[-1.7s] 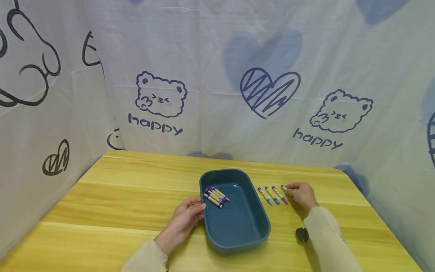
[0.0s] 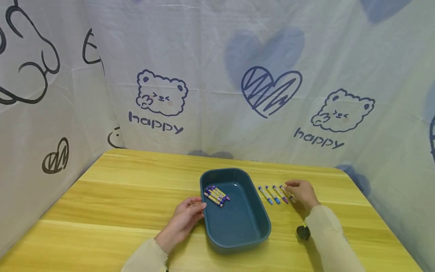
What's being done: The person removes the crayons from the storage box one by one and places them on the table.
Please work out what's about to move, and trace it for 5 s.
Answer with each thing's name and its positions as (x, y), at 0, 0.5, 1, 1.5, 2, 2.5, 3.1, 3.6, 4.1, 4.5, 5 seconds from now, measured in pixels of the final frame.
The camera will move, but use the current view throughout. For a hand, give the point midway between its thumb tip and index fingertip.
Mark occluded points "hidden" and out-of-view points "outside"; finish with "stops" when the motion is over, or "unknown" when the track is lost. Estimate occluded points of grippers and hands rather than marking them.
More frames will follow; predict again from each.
right hand: (280, 183) (269, 170) (247, 166) (230, 170) (223, 175) (221, 179) (218, 184) (217, 188) (217, 188) (217, 188) (217, 183)

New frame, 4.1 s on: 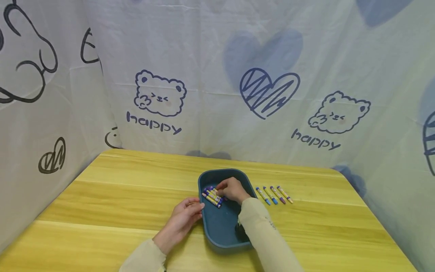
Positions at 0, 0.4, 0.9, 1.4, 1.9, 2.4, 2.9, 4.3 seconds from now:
yellow-wrapped light purple crayon: (217, 192) (218, 192) (219, 188) (222, 180) (240, 164) (259, 165) (268, 173) (295, 194)
right hand: (215, 189) (215, 188) (215, 183) (219, 174) (234, 158) (252, 159) (263, 167) (289, 187)

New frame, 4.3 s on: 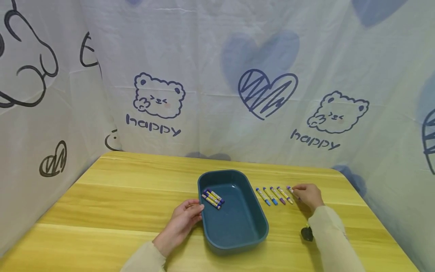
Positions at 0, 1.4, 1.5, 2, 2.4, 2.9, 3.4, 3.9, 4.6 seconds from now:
right hand: (289, 188) (287, 183) (285, 181) (265, 171) (247, 167) (227, 169) (216, 177) (215, 184) (214, 192)

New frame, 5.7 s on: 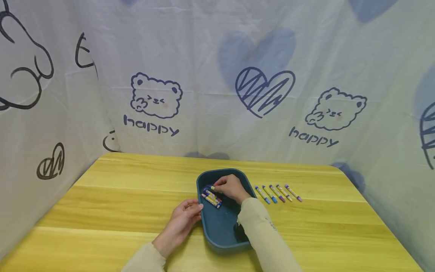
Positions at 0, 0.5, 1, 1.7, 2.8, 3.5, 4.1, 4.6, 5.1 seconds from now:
yellow-wrapped dark purple crayon: (217, 190) (217, 181) (222, 167) (237, 164) (261, 192) (275, 203) (279, 209) (280, 215) (280, 215)
right hand: (213, 185) (214, 178) (219, 165) (233, 163) (257, 187) (269, 196) (272, 203) (274, 208) (273, 208)

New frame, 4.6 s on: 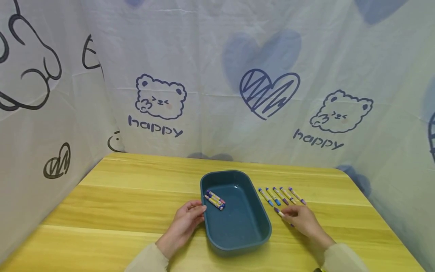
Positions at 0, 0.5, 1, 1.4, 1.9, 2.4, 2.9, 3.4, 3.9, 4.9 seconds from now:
right hand: (278, 210) (277, 211) (277, 211) (279, 204) (276, 197) (251, 182) (228, 178) (218, 181) (213, 187) (215, 193)

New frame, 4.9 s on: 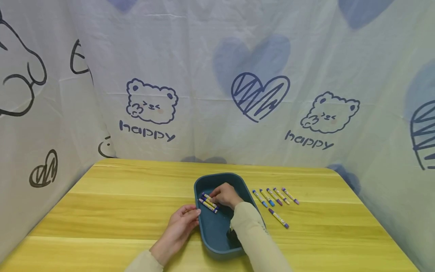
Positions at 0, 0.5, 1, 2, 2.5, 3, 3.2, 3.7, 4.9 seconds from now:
yellow-wrapped pink crayon: (211, 199) (211, 198) (213, 189) (229, 171) (241, 179) (254, 186) (259, 190) (272, 198) (288, 214)
right hand: (209, 196) (209, 194) (211, 186) (226, 169) (239, 176) (251, 183) (255, 187) (267, 195) (282, 209)

